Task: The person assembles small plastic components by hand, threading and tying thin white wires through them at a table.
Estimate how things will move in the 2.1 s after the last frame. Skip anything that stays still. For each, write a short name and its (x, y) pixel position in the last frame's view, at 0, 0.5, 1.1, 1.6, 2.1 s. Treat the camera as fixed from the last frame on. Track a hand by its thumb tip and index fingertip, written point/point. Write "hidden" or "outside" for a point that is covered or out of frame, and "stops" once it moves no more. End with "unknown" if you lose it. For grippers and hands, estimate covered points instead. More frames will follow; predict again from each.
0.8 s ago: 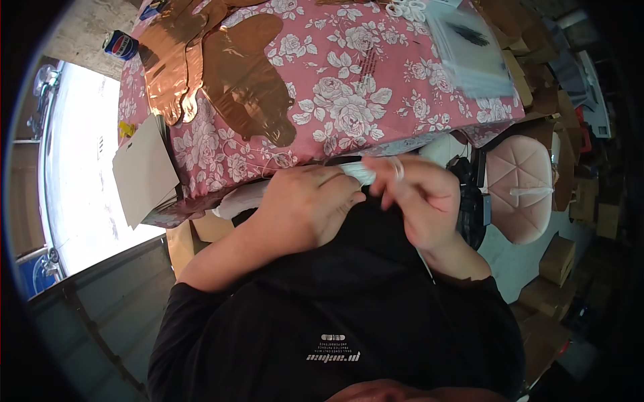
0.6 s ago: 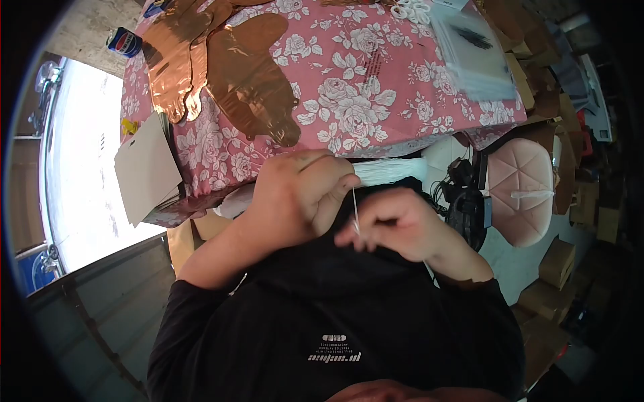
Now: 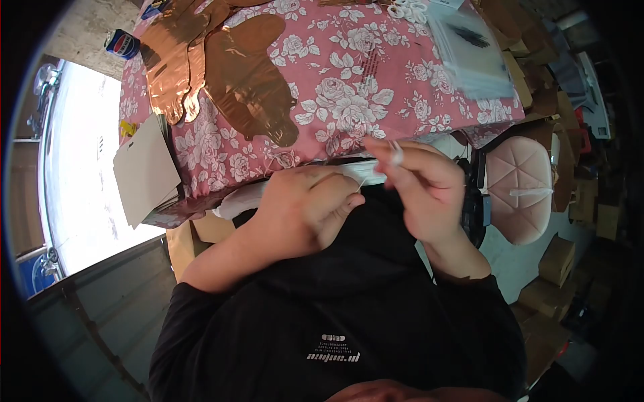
thin white string: (395, 155) (401, 169) (406, 186) (392, 141) (365, 160)
right hand: (387, 168)/(375, 157) (362, 196)/(357, 200) (382, 204)/(368, 193) (390, 151)/(377, 139) (371, 174)/(358, 170)

